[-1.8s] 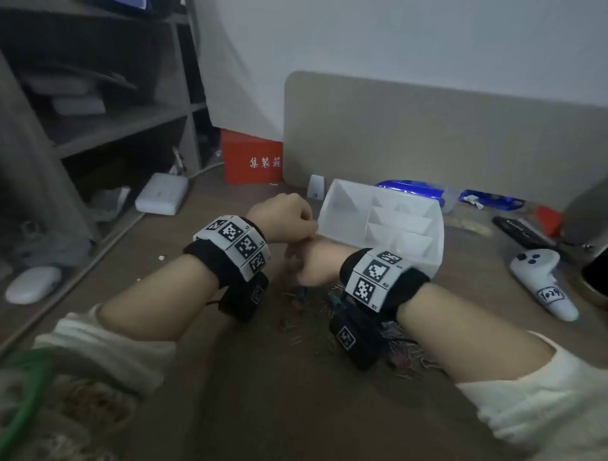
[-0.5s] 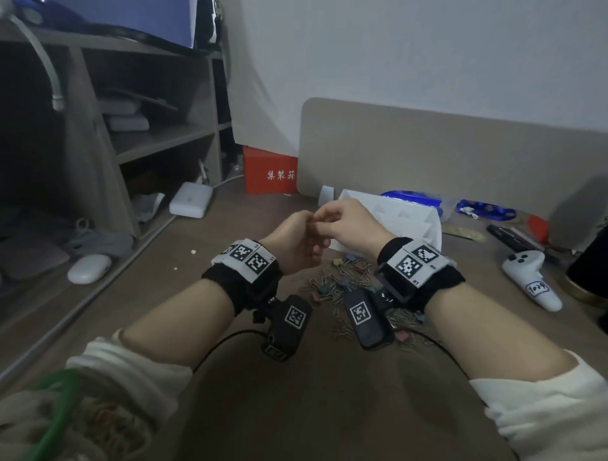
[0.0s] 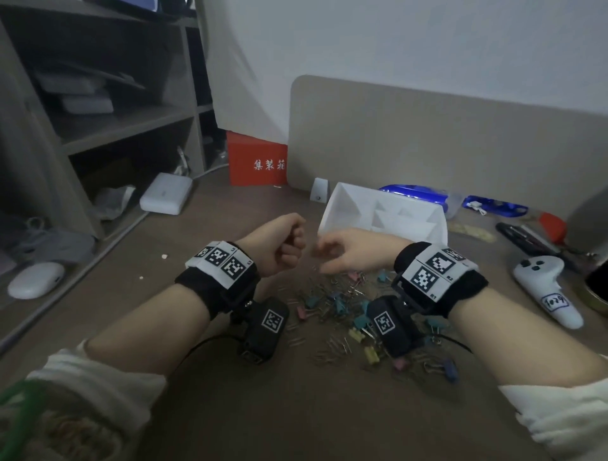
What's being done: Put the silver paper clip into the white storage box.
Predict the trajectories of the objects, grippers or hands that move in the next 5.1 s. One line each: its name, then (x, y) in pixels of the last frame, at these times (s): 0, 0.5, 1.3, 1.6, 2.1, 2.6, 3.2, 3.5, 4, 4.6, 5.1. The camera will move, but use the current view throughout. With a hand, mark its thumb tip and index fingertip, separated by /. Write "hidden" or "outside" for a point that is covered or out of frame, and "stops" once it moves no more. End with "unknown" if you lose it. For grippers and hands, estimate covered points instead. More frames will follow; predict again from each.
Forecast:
bunch of silver paper clips: hidden hidden hidden hidden hidden hidden (285, 290) (283, 279) (278, 280) (263, 276) (250, 273)
silver paper clip: hidden hidden (319, 302) (320, 304) (337, 279) hidden hidden hidden hidden hidden hidden
left hand: (305, 225)/(295, 231) (310, 251)/(304, 259) (312, 272)/(313, 283) (313, 274)/(315, 284) (312, 274)/(318, 287) (314, 280)/(320, 283) (300, 271)/(307, 279) (293, 266)/(305, 274) (288, 265)/(301, 272) (304, 274)/(313, 294) (265, 256)/(266, 264)
right hand: (318, 271)/(313, 255) (316, 326)/(308, 298) (338, 316)/(325, 312) (334, 315)/(332, 312) (337, 277)/(339, 280) (308, 277)/(309, 275) (321, 321)/(321, 320) (304, 325)/(320, 321) (313, 324)/(311, 326) (307, 281)/(307, 290) (279, 314)/(278, 303)

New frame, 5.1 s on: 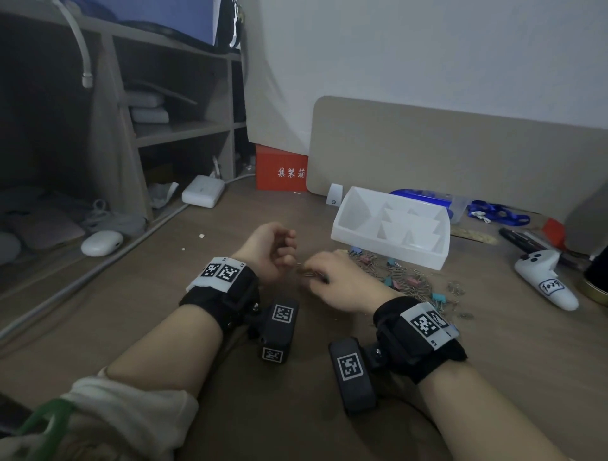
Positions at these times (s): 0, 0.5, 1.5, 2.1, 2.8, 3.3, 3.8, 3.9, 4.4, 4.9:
bunch of silver paper clips: (276, 244) (293, 252) (306, 260) (309, 261) (313, 263) (285, 250) (310, 261) (313, 263) (318, 263) (319, 263)
silver paper clip: hidden hidden hidden (326, 275) (312, 253) hidden hidden hidden hidden hidden
left hand: (289, 233)/(291, 236) (308, 242)/(312, 245) (321, 253)/(324, 255) (319, 248)/(325, 256) (323, 250)/(329, 258) (298, 242)/(296, 244) (322, 247)/(328, 258) (325, 248)/(331, 260) stops
right hand: (300, 279)/(298, 274) (316, 301)/(309, 298) (332, 289)/(321, 294) (334, 285)/(329, 283) (321, 248)/(320, 247) (352, 275)/(351, 267) (347, 316)/(342, 287) (349, 309)/(343, 288) (352, 299)/(346, 296) (352, 296)/(350, 299)

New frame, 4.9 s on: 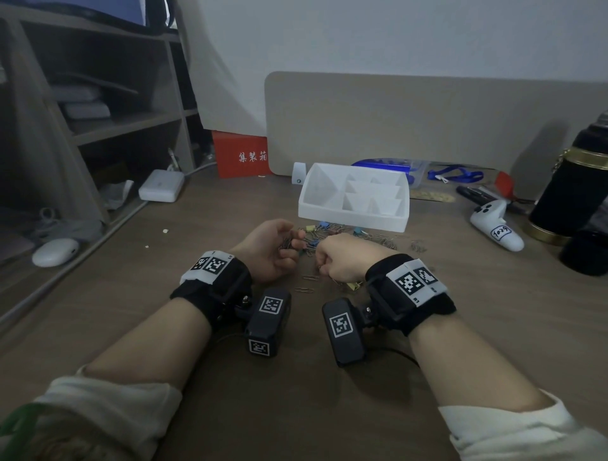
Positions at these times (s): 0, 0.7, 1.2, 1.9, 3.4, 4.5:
bunch of silver paper clips: (286, 240) (287, 241) (299, 250) (291, 245) (290, 247) (292, 241)
left hand: (294, 227)/(300, 237) (295, 228)/(300, 237) (309, 226)/(315, 246) (305, 231)/(296, 237) (307, 235)/(306, 243) (300, 225)/(307, 235)
right hand: (322, 268)/(320, 270) (318, 242)/(321, 248) (301, 217)/(298, 218) (320, 250)/(317, 246) (333, 269)/(327, 276) (304, 232)/(301, 225)

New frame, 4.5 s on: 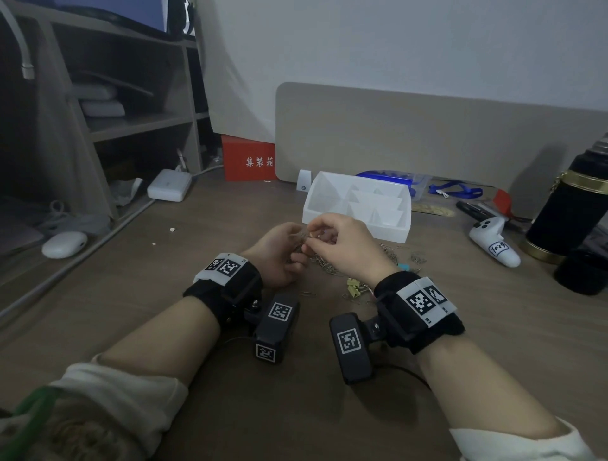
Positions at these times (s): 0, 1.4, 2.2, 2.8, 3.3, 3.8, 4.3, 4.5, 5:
bunch of silver paper clips: (297, 245) (260, 238) (244, 232) (255, 235) (270, 239) (261, 232) (278, 240) stops
left hand: (306, 230)/(312, 240) (271, 226)/(277, 229) (251, 220)/(259, 218) (265, 225)/(271, 224) (281, 229)/(287, 228) (270, 220)/(274, 220) (286, 228)/(291, 231) stops
right hand: (310, 237)/(307, 230) (314, 237)/(324, 230) (281, 250)/(275, 256) (282, 269)/(270, 267) (317, 245)/(303, 238) (284, 283)/(266, 272) (312, 251)/(301, 251) (317, 260)/(312, 259) (291, 287)/(302, 268)

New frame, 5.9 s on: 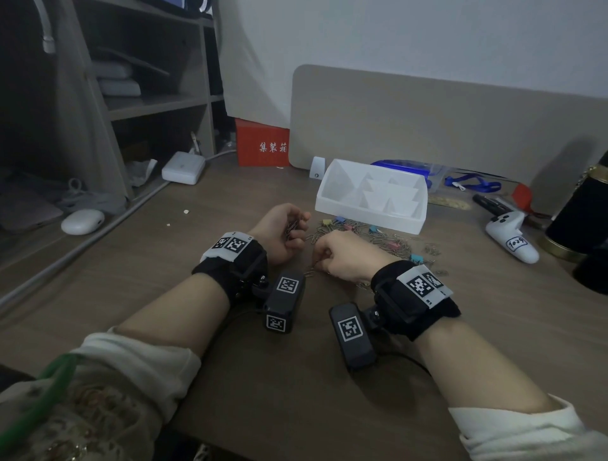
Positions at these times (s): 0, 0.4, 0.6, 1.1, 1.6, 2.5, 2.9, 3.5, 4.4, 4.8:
bunch of silver paper clips: (291, 226) (291, 226) (291, 227) (295, 232) (308, 237) (294, 229) stops
silver paper clip: (311, 270) (311, 270) (311, 269) (330, 222) (309, 224) hidden hidden hidden hidden hidden
left hand: (301, 217)/(306, 219) (301, 216)/(306, 219) (302, 216)/(307, 219) (306, 221)/(310, 226) (317, 224)/(321, 228) (307, 213)/(300, 222) stops
right hand: (317, 264)/(311, 265) (318, 263)/(314, 264) (320, 261)/(314, 262) (336, 220)/(335, 218) (311, 222)/(308, 223) (330, 273)/(330, 273) (337, 266)/(328, 275) (322, 267)/(320, 271) (314, 274)/(308, 277) (318, 271)/(313, 275)

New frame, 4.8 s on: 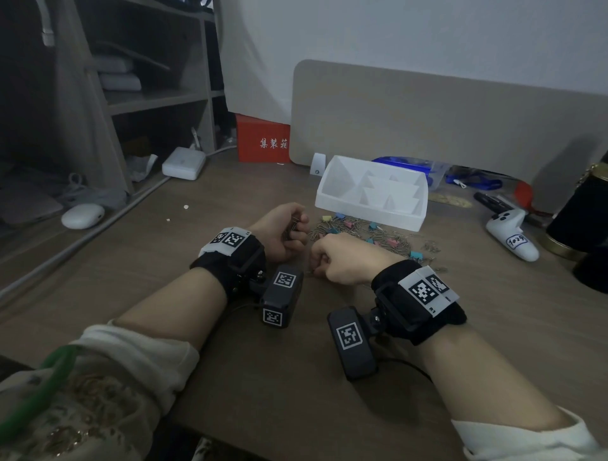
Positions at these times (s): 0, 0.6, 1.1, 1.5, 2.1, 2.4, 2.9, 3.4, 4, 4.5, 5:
bunch of silver paper clips: (292, 224) (292, 226) (304, 236) (299, 226) (281, 214) (283, 217) (282, 217) (283, 217) (283, 217) (288, 220) (287, 220)
silver paper clip: hidden (329, 237) (307, 224) hidden hidden hidden hidden hidden hidden hidden hidden
left hand: (306, 212)/(301, 219) (306, 219)/(304, 218) (322, 225)/(320, 228) (313, 216)/(308, 217) (285, 203)/(291, 206) (287, 204)/(294, 208) (286, 204)/(293, 207) (288, 204)/(295, 207) (289, 204)/(295, 208) (295, 206)/(302, 211) (294, 206)/(301, 212)
right hand: (317, 267)/(313, 271) (335, 233)/(332, 237) (310, 230)/(310, 229) (319, 206)/(316, 203) (316, 226)/(311, 213) (300, 236)/(304, 234) (333, 225)/(314, 221) (320, 227)/(319, 233) (326, 238)/(309, 243) (341, 233)/(326, 232) (322, 261)/(316, 249)

